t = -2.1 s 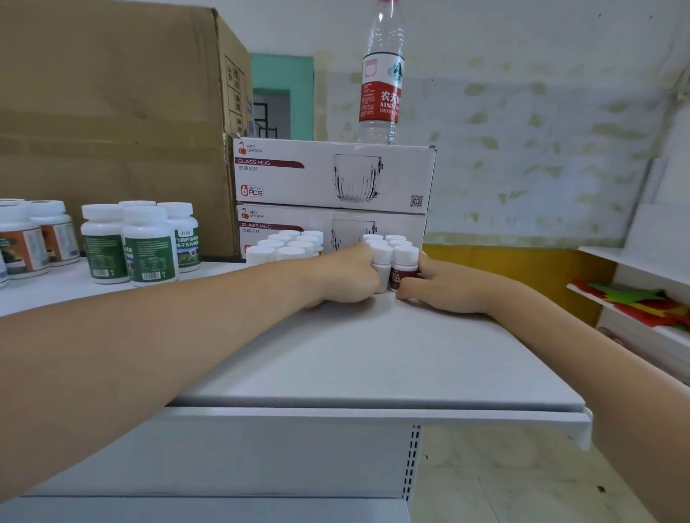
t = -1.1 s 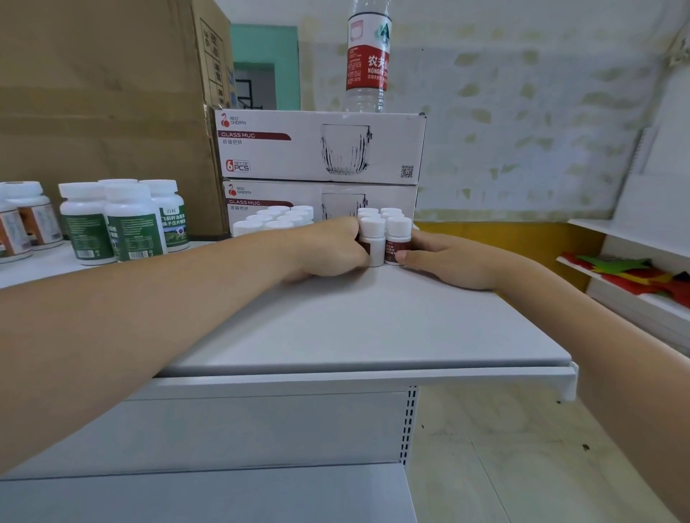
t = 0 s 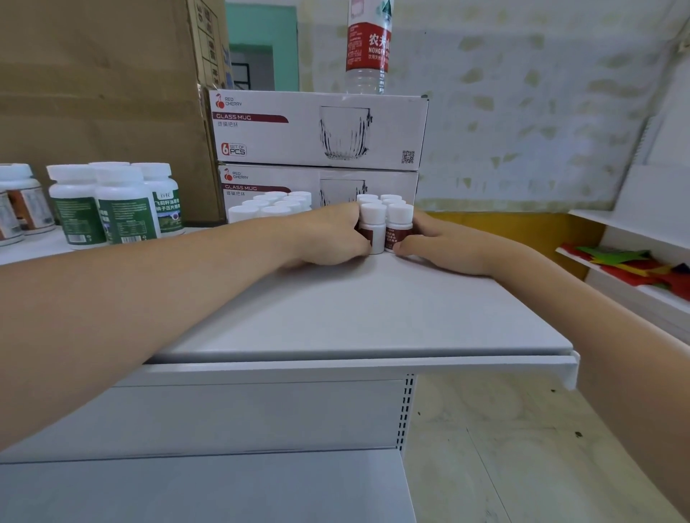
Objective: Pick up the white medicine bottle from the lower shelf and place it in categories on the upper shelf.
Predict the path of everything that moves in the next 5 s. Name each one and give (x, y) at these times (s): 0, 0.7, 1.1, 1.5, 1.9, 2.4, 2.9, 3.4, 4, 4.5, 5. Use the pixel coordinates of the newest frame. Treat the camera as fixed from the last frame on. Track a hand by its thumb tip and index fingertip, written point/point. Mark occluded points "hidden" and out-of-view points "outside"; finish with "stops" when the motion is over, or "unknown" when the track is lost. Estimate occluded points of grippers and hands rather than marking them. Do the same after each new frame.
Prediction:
bunch of small white bottles with maroon labels: (384, 224) (386, 224) (386, 223) (386, 224) (387, 224) (386, 224) (392, 213) stops
bunch of small white bottles with yellow labels: (270, 206) (270, 206) (270, 206) (270, 206) (270, 206) (270, 206) (270, 206) (265, 222) stops
left hand: (367, 247)/(375, 237) (374, 252)/(382, 238) (372, 262)/(380, 246) (382, 256)/(393, 240) (375, 253)/(384, 233) (376, 248)/(383, 237) (293, 167)/(290, 82) (265, 259)/(285, 227) (276, 251)/(272, 212) (274, 250)/(293, 217) (275, 247)/(271, 211)
right hand: (393, 248)/(376, 208) (393, 248)/(376, 212) (393, 245)/(380, 203) (394, 240)/(376, 207) (393, 232)/(380, 195) (395, 233)/(377, 202) (380, 119)/(368, 84) (278, 169)/(276, 193) (285, 163)/(250, 203) (281, 163)/(250, 203) (274, 178)/(256, 206)

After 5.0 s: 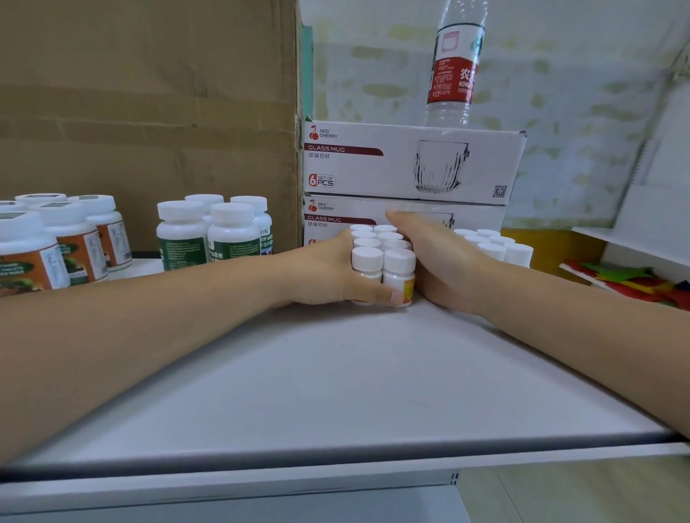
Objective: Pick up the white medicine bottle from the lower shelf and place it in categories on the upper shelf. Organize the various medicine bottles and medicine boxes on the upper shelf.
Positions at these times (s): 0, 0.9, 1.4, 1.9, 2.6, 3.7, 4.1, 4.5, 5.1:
bunch of white bottles with green labels: (215, 232) (215, 232) (215, 232) (215, 232) (215, 232) (226, 246) (228, 246) (237, 240) (237, 240)
left hand: (408, 294)/(411, 257) (406, 298)/(414, 270) (402, 299)/(408, 268) (404, 278)/(365, 234) (219, 257)/(178, 196) (226, 285)/(242, 236) (228, 282)/(244, 239) (221, 263)/(162, 167) outside
right hand: (384, 216)/(356, 242) (383, 218)/(356, 242) (381, 217)/(356, 243) (395, 187)/(386, 196) (182, 176)/(244, 175) (208, 258)/(222, 226) (209, 257)/(225, 227) (176, 155)/(266, 138) outside/(89, 138)

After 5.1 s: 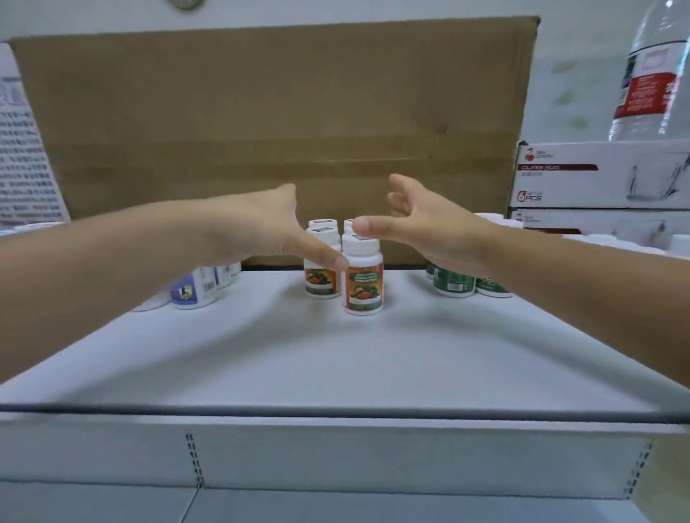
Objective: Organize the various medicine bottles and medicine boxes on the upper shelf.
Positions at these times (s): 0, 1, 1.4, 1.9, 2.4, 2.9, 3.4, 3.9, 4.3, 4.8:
bunch of white bottles with blue labels: (192, 284) (192, 284) (192, 284) (192, 284) (192, 284) (192, 284) (203, 265) (207, 266) (198, 267) (198, 267)
left hand: (357, 271)/(311, 205) (337, 303)/(351, 239) (338, 305)/(348, 234) (339, 305)/(347, 236) (334, 293)/(305, 211) (138, 233)/(199, 157) (132, 282)/(172, 216) (158, 302)/(197, 242) (158, 300)/(194, 243) (158, 300)/(197, 249)
right hand: (345, 225)/(381, 175) (321, 281)/(347, 239) (320, 279)/(345, 236) (325, 276)/(343, 226) (347, 213)/(378, 186) (201, 175)/(247, 159) (135, 279)/(224, 210) (142, 288)/(190, 237) (137, 284)/(191, 224) (161, 288)/(199, 233)

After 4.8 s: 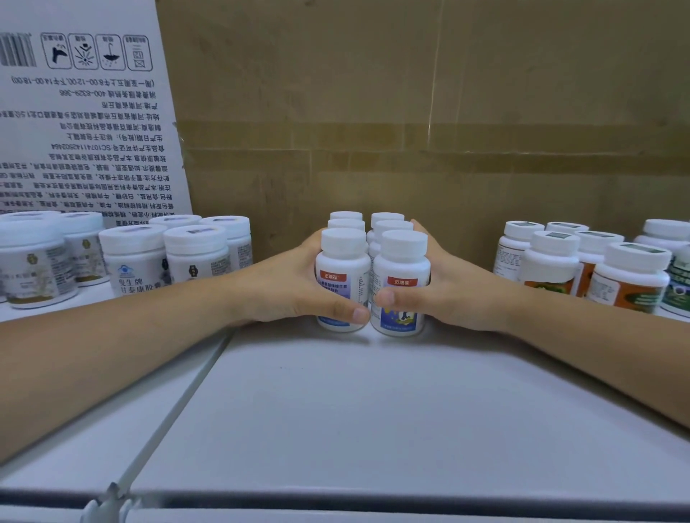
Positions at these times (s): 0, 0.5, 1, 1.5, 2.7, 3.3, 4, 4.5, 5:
bunch of white bottles with blue labels: (372, 275) (372, 275) (373, 273) (370, 274) (366, 276) (399, 260) stops
bunch of white jars with gray labels: (178, 253) (178, 253) (178, 253) (178, 253) (178, 253) (178, 253) (222, 274) stops
left hand: (365, 318)/(371, 253) (365, 324)/(371, 258) (362, 328)/(366, 255) (358, 324)/(366, 251) (364, 327)/(349, 234) (164, 242)/(160, 114) (161, 304)/(194, 228) (170, 303)/(196, 225) (153, 304)/(181, 224)
right hand: (375, 303)/(373, 233) (377, 320)/(381, 225) unknown

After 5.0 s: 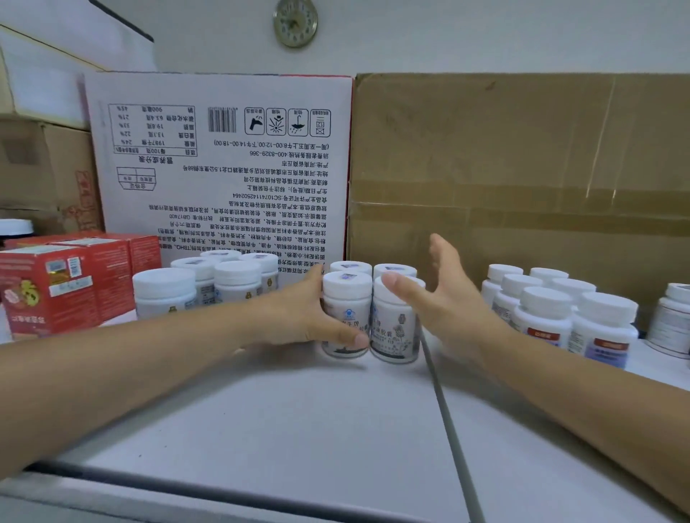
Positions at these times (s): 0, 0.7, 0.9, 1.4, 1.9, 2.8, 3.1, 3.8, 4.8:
bunch of white jars with gray labels: (372, 312) (426, 299) stops
left hand: (371, 347)/(349, 269) (183, 306)/(181, 210) (168, 317)/(189, 228) (171, 329)/(217, 258) (176, 330)/(222, 260) (151, 321)/(176, 208) (26, 265)/(98, 158) outside/(58, 244) (15, 321)/(73, 239)
right hand: (380, 276)/(422, 231) (201, 236)/(264, 208) (180, 247)/(272, 225) (221, 272)/(258, 255) (217, 273)/(263, 253) (218, 253)/(273, 228) (143, 207)/(230, 164) (46, 276)/(126, 220) (10, 283)/(115, 231)

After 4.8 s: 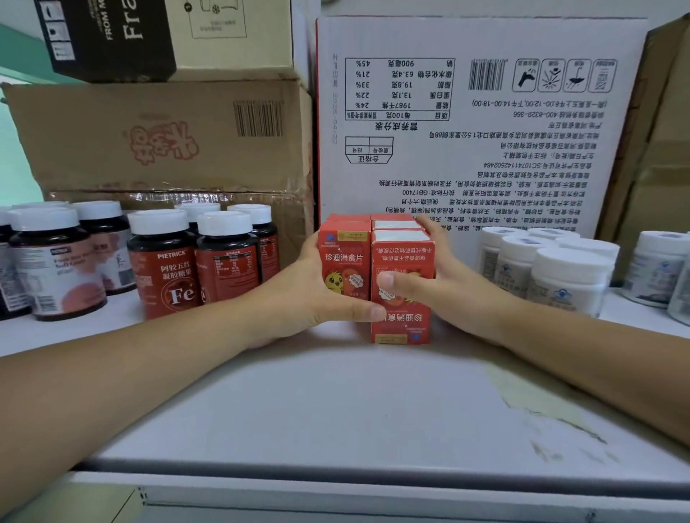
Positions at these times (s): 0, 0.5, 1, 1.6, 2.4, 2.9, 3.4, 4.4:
left hand: (385, 321)/(351, 222) (369, 294)/(314, 200) (173, 281)/(130, 141) (183, 309)/(196, 228) (168, 299)/(170, 209) outside outside outside/(17, 256)
right hand: (373, 276)/(406, 210) (393, 209)/(436, 157) (183, 180)/(244, 158) (204, 254)/(255, 211) (205, 233)/(264, 186) outside/(66, 132) outside/(108, 213) (11, 270)/(106, 212)

